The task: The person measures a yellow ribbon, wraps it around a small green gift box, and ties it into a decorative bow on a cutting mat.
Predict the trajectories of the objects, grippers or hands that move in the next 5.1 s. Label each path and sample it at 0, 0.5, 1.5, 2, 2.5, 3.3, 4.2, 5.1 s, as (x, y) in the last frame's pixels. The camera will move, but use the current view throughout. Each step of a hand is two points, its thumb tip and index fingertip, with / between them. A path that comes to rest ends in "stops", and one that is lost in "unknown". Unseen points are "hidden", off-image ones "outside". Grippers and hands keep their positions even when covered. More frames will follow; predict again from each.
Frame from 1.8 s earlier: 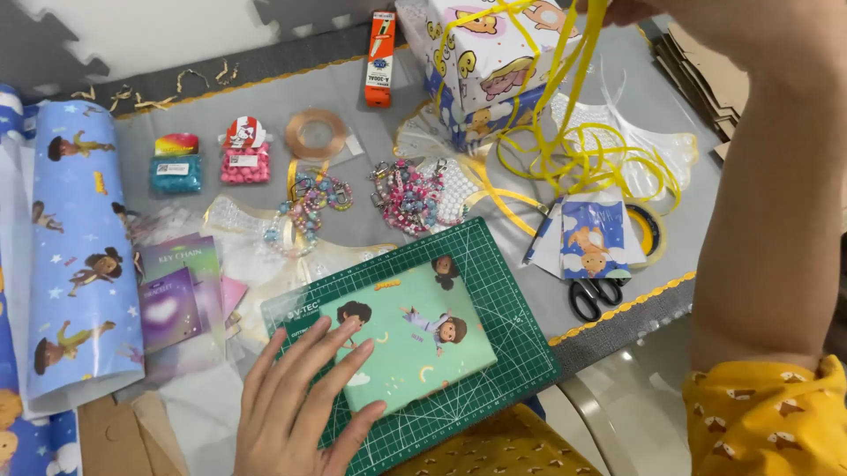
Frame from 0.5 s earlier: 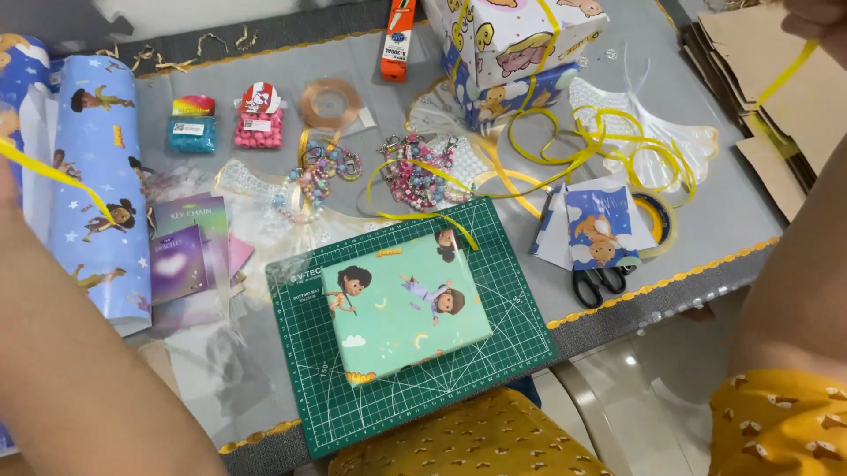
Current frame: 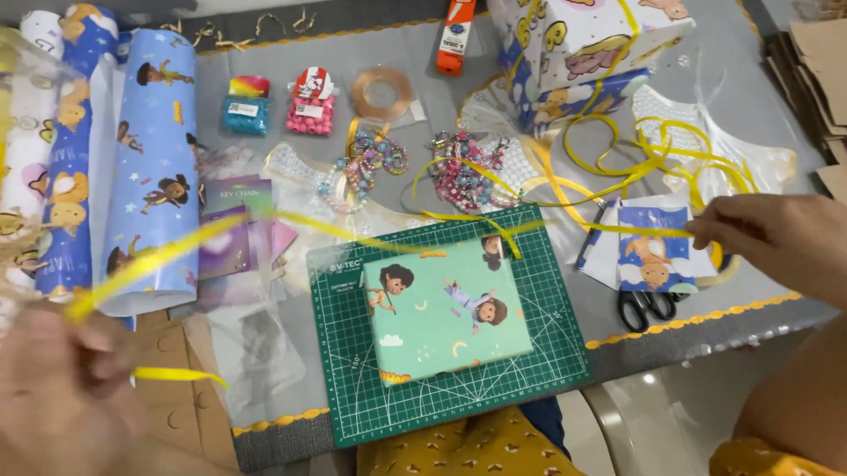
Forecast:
green wrapped gift box: (446, 309) (446, 309) (451, 324) (493, 390) (400, 287) (406, 303) stops
cut length of yellow ribbon: (344, 234) (377, 249) (426, 284) (435, 316) (558, 260) (511, 268) (325, 305) (308, 304)
left hand: (51, 316)/(86, 337) (301, 323)/(320, 331) (417, 419)/(366, 263) (431, 460)/(417, 305) (387, 373)/(309, 274) (220, 334)/(240, 363) (309, 293)/(292, 302) (92, 345)/(103, 314)
right hand: (697, 229)/(716, 252) (467, 308)/(454, 233) (433, 257)/(426, 262) (429, 267)/(433, 282) (488, 320)/(471, 308) (572, 282)/(580, 285) (499, 294)/(494, 268) (648, 274)/(642, 270)

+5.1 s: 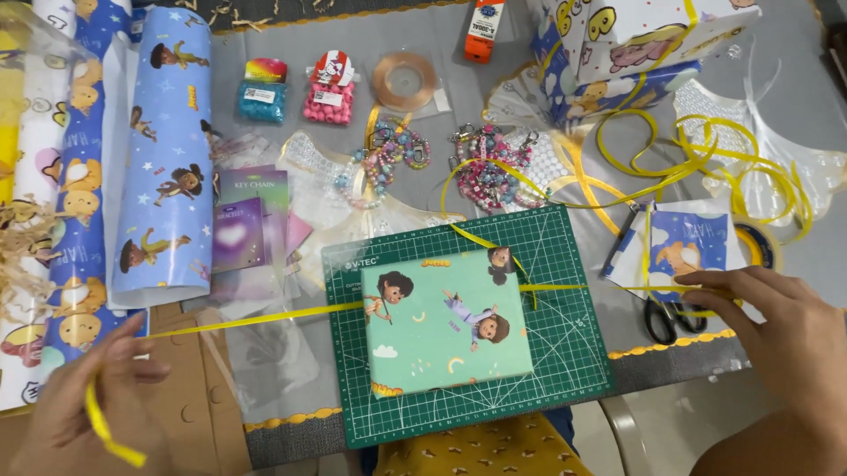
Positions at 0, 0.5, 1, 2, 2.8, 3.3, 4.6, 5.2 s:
cut length of yellow ribbon: (337, 308) (537, 285) (552, 279) (550, 256) (513, 262) (516, 247) (454, 296) (452, 298)
right hand: (699, 290)/(692, 286) (772, 274)/(766, 265) (796, 288)/(785, 265) (573, 243)/(634, 175) (524, 253)/(618, 162) (520, 273)/(549, 220) (495, 311)/(493, 287) (491, 330)/(491, 315)

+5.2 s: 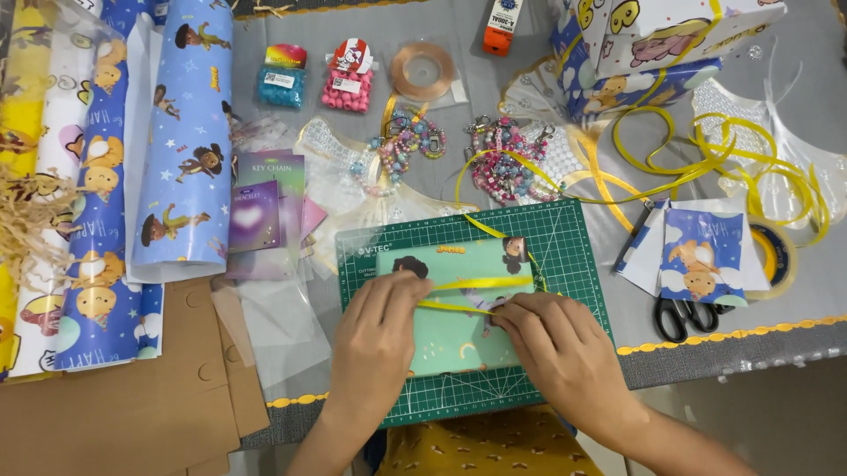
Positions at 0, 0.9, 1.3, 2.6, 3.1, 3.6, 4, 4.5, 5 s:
cut length of yellow ribbon: (463, 291) (486, 306) (457, 299) (469, 300) (478, 307) (478, 303) (458, 282) (451, 289) (468, 310)
left hand: (414, 291)/(426, 290) (432, 323)/(450, 311) (419, 315)/(444, 295) (462, 311)/(458, 305) (485, 330)/(471, 323) (461, 322)/(468, 316) (452, 311)/(460, 306) (455, 310)/(461, 312) (454, 303)/(453, 308)
right hand: (500, 325)/(501, 310) (523, 328)/(529, 302) (476, 314)/(481, 307) (516, 315)/(504, 306) (517, 304)/(509, 291) (495, 273)/(476, 273) (474, 293)/(461, 289) (465, 298)/(458, 289) (482, 325)/(480, 290)

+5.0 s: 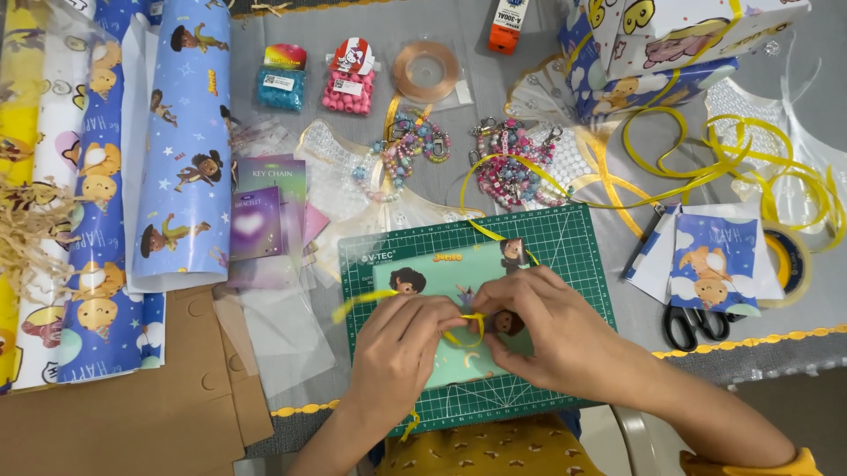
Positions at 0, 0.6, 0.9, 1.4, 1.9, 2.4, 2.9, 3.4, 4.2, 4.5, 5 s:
green wrapped gift box: (458, 315) (458, 315) (458, 315) (495, 330) (491, 336) (490, 336) (491, 336) (491, 335) (486, 334) stops
cut length of yellow ribbon: (471, 323) (460, 311) (457, 307) (480, 307) (482, 320) (480, 317) (481, 316) (482, 317) (480, 312) stops
left hand: (457, 316)/(456, 321) (449, 296)/(442, 295) (434, 285)/(435, 284) (455, 290)/(446, 297) (442, 286)/(442, 299) (446, 291)/(438, 297) (443, 289)/(435, 295) (440, 286)/(433, 296) (436, 271)/(431, 280) (428, 273)/(432, 279) (415, 271)/(424, 277)
right hand: (485, 338)/(483, 303) (484, 371)/(471, 361) (464, 379)/(463, 368) (540, 375)/(518, 355) (529, 397)/(518, 389) (555, 389)/(534, 385) (553, 385)/(536, 383) (551, 383)/(535, 383) (543, 398)/(531, 390) (550, 394)/(535, 389) (557, 379)/(545, 389)

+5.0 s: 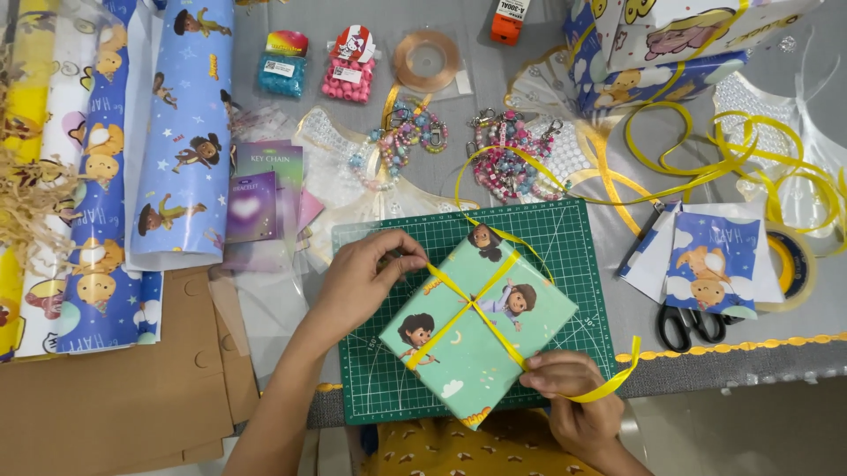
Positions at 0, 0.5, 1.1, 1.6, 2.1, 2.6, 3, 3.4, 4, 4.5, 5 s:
green wrapped gift box: (478, 324) (477, 325) (478, 324) (477, 325) (468, 332) (466, 331) (466, 332) (467, 332) (478, 331) (470, 317) (456, 304)
cut length of yellow ribbon: (472, 301) (473, 302) (472, 303) (471, 302) (460, 311) (459, 311) (455, 307) (455, 307) (471, 310) (456, 299) (426, 273)
left hand: (411, 259)/(420, 265) (408, 253)/(421, 262) (414, 262)/(416, 270) (410, 255)/(415, 260) (404, 255)/(415, 265) (411, 277)/(416, 281) (411, 284)/(414, 284) (413, 282)/(413, 287) (421, 281)/(417, 286) (414, 268)/(416, 279) (405, 267)/(406, 265)
right hand: (550, 372)/(538, 381) (550, 371)/(539, 383) (559, 370)/(549, 371) (549, 402)/(521, 400) (556, 374)/(527, 394) (558, 378)/(542, 379) (545, 372)/(537, 365) (527, 377)/(532, 365) (535, 364)/(536, 347) (530, 348)/(534, 337) (527, 334)/(534, 320)

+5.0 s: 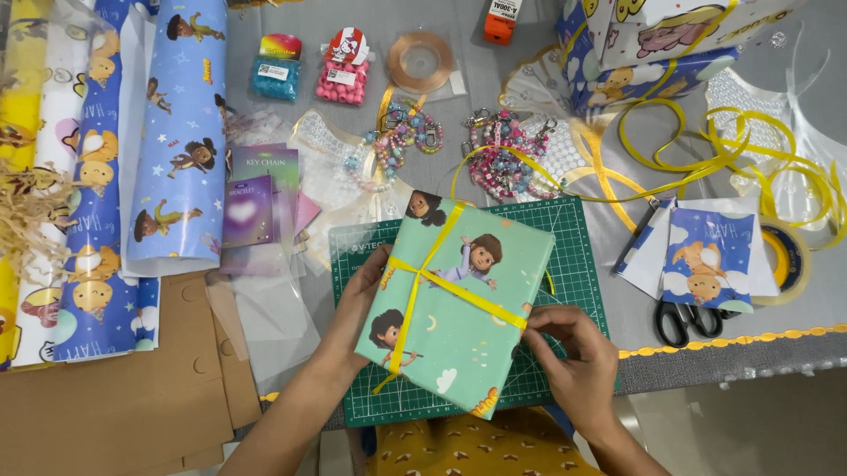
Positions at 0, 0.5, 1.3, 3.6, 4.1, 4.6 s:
green wrapped gift box: (454, 304) (478, 297) (478, 336) (450, 280) stops
cut length of yellow ribbon: (423, 274) (464, 278) (471, 310) (552, 281) (547, 283) (315, 292)
left hand: (402, 269)/(404, 266) (409, 269)/(404, 271) (421, 293)/(421, 296) (416, 308)/(432, 293) (248, 271)/(247, 260) (227, 267)/(229, 256)
right hand: (526, 333)/(533, 319) (554, 328)/(555, 317) (512, 292)/(508, 260) unknown

